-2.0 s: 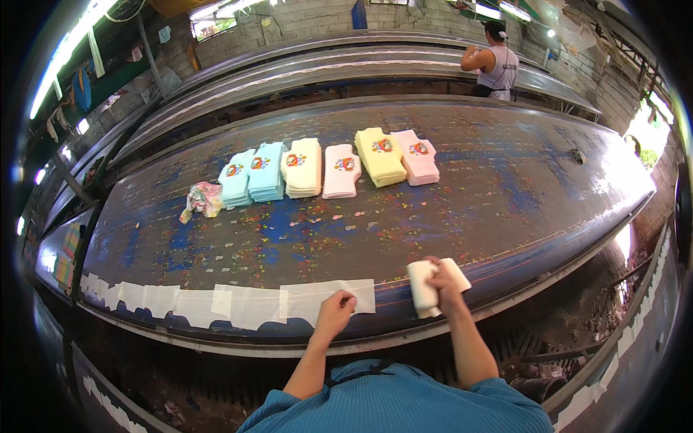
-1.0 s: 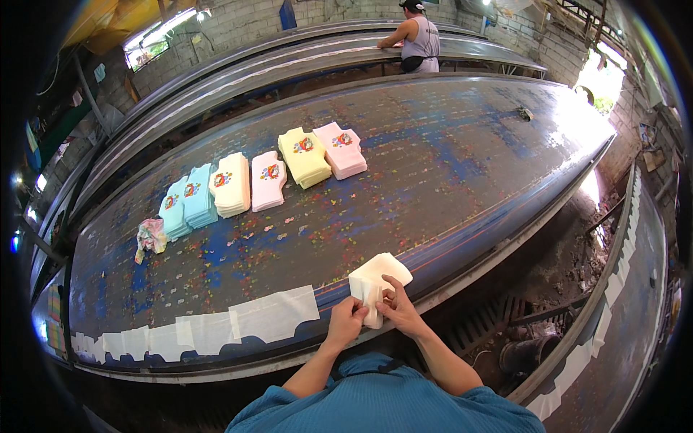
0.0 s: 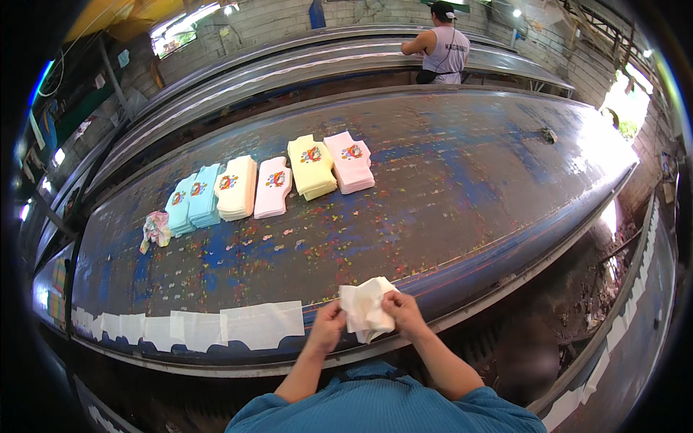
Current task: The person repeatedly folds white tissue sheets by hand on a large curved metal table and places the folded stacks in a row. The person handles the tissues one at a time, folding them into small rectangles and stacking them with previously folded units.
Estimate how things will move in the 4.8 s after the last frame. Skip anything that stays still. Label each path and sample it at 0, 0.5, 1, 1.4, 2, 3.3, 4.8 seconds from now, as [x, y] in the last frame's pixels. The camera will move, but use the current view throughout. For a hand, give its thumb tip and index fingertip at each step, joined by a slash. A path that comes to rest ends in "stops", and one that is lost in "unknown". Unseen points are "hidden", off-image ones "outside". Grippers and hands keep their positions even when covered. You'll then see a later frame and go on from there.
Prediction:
stack of white fabric pieces: [377, 306] [470, 250] [443, 269] [528, 231] [501, 253] [529, 225] [556, 221]
white fabric piece: [355, 303] [314, 303] [333, 304] [342, 305] stops
white fabric piece: hidden hidden [402, 286] [422, 278] stops
left hand: [348, 315]/[351, 307] [310, 294]/[314, 290] [379, 301]/[380, 294] [408, 290]/[408, 285] [479, 268]/[474, 267] [471, 248]/[467, 234] [553, 237]/[546, 237]
right hand: [384, 302]/[382, 302] [474, 241]/[462, 236] [441, 271]/[432, 265] [535, 223]/[528, 216] [484, 260]/[475, 251] [547, 204]/[535, 202] [551, 234]/[547, 230]

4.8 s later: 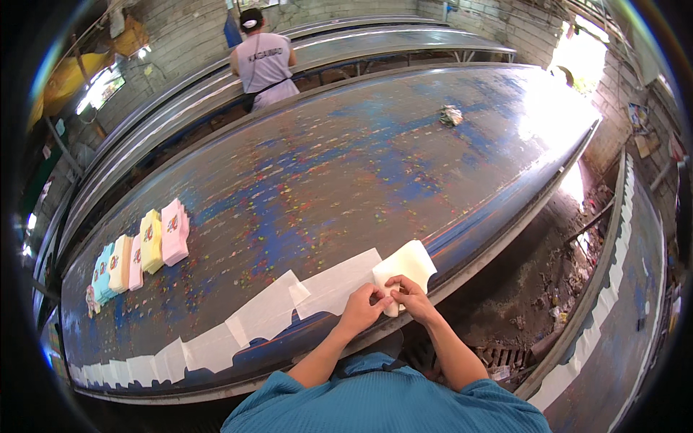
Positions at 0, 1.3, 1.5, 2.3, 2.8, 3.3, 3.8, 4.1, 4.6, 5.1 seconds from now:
stack of white fabric pieces: [404, 271] [425, 261] [423, 260] [480, 206] [478, 216] [527, 179] [525, 195] [527, 194] [525, 196] [531, 190]
white fabric piece: hidden hidden hidden [393, 236] [416, 255] [424, 259] stops
left hand: [390, 299]/[381, 298] [422, 255]/[425, 257] [425, 255]/[427, 257] [352, 225]/[359, 226] [443, 239]/[442, 234] [482, 230]/[478, 228] [514, 210]/[509, 210] [520, 206]/[514, 209] [510, 203]/[507, 207] [518, 188]/[514, 189]
right hand: [392, 292]/[387, 285] [435, 253]/[427, 250] [435, 253]/[429, 251] [509, 187]/[497, 180] [458, 224]/[451, 220] [541, 165]/[536, 161] [513, 205]/[507, 202] [518, 201]/[510, 197] [521, 199]/[515, 190] [523, 190]/[520, 188]

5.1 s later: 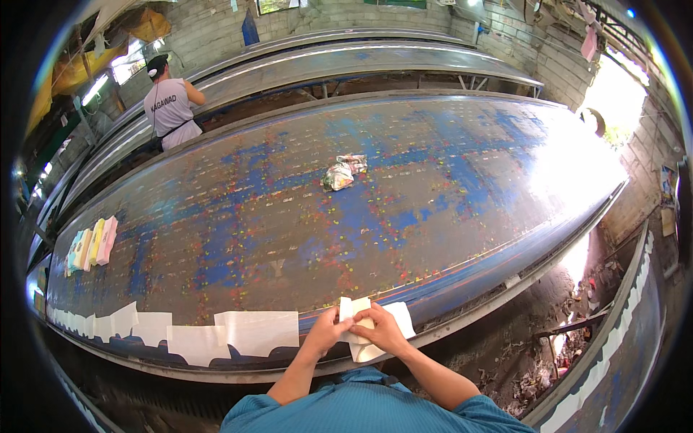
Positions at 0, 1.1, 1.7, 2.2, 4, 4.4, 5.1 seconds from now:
stack of white fabric pieces: [381, 327] [472, 254] [463, 265] [527, 247] [511, 264] [544, 239] [529, 240]
white fabric piece: [349, 316] [334, 283] [354, 298] [403, 290] stops
white fabric piece: hidden hidden hidden hidden [497, 273] [485, 262] [474, 262]
left hand: [352, 319]/[355, 315] [330, 282]/[328, 284] [388, 292]/[386, 291] [473, 281]/[470, 282] [502, 277]/[498, 276] [474, 251]/[472, 252] [502, 263]/[500, 251]
right hand: [353, 328]/[356, 320] [458, 263]/[456, 251] [484, 251]/[481, 246] [507, 241]/[505, 237] [508, 280]/[505, 277] [567, 218]/[555, 213] [519, 247]/[516, 245]

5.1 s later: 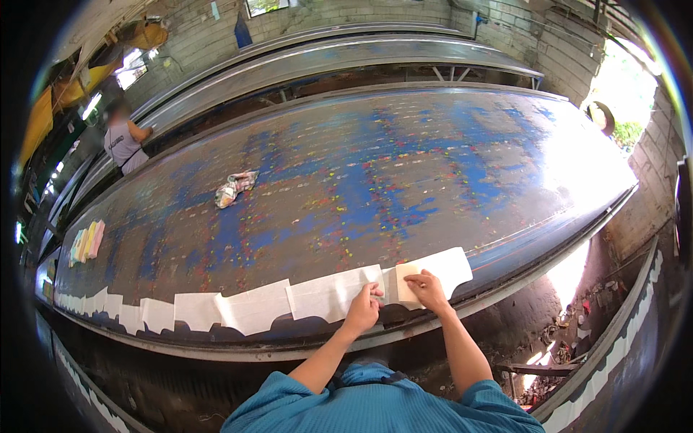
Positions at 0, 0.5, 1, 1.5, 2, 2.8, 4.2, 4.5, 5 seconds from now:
stack of white fabric pieces: [431, 276] [468, 274] [514, 241] [503, 245] [502, 246] [505, 244] [583, 206] [584, 217] [580, 219]
white fabric piece: hidden hidden hidden hidden hidden [482, 247] [489, 234] stops
left hand: [375, 302]/[378, 287] [411, 298]/[413, 291] [457, 271]/[458, 267] [484, 256]/[474, 256] [483, 253]/[474, 256] [482, 248]/[483, 245] [545, 244]/[545, 244] [567, 227]/[565, 227] [574, 229]/[570, 230]
right hand: [411, 284]/[408, 280] [495, 266]/[492, 262] [544, 228]/[541, 220] [477, 253]/[473, 251] [481, 247]/[476, 241] [490, 243]/[490, 243] [593, 199]/[592, 196] [572, 217]/[569, 213] [574, 227]/[569, 223]

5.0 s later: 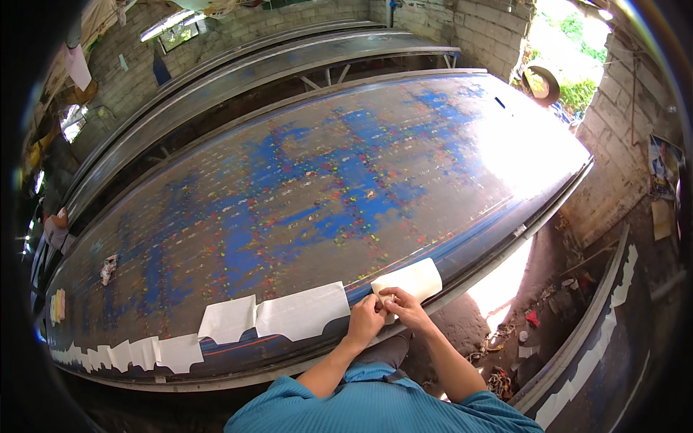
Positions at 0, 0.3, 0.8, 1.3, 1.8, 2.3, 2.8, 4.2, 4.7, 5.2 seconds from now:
stack of white fabric pieces: [408, 285] [411, 285] [412, 284] [449, 254] [476, 222] [495, 216] [515, 214] [528, 206] [539, 192] [544, 174]
white fabric piece: hidden hidden hidden [383, 275] [361, 278] [376, 271] [392, 269] stops
white fabric piece: hidden hidden hidden hidden hidden hidden hidden hidden [521, 197] [503, 200]
left hand: [390, 304]/[380, 306] [391, 301]/[387, 304] [392, 287]/[398, 288] [345, 277]/[352, 265] [392, 265]/[393, 268] [415, 255]/[414, 254] [501, 226]/[497, 228] [528, 213]/[525, 218] [504, 196]/[500, 194] [510, 189]/[505, 194]
right hand: [386, 302]/[382, 293] [395, 300]/[398, 278] [400, 289]/[402, 286] [474, 234]/[458, 226] [453, 233]/[452, 233] [518, 193]/[516, 196] [500, 221]/[498, 223] [527, 217]/[522, 217] [552, 182]/[545, 180] [531, 178]/[529, 179]

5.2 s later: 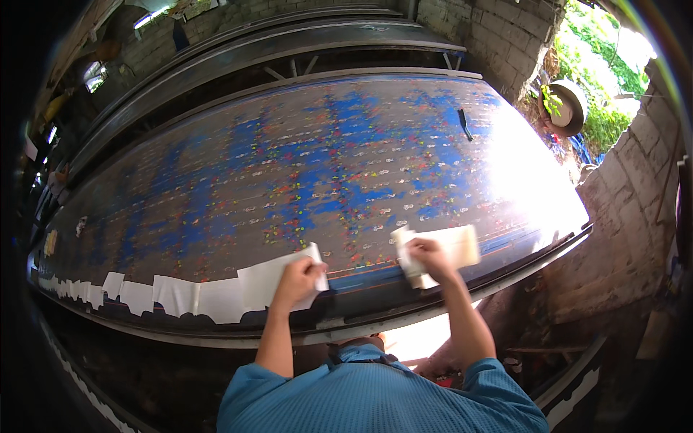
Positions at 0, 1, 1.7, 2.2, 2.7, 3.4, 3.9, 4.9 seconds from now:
stack of white fabric pieces: [442, 251] [471, 244] [474, 244] [480, 241] [555, 207] [527, 229] [545, 217] [560, 210]
white fabric piece: [276, 281] [321, 281] [321, 281] [321, 281] [321, 281] [321, 281] hidden hidden
left hand: [324, 266]/[320, 269] [445, 258]/[441, 258] [445, 252]/[439, 244] [484, 244]/[470, 237] [461, 223]/[447, 204] [499, 235]/[494, 232] [552, 234]/[551, 232] [562, 208]/[562, 211]
right hand: [407, 252]/[405, 252] [441, 247]/[439, 256] [455, 246]/[454, 234] [484, 251]/[479, 248] [574, 196]/[564, 189] [531, 222]/[527, 223] [556, 226]/[548, 225] [567, 207]/[566, 209]

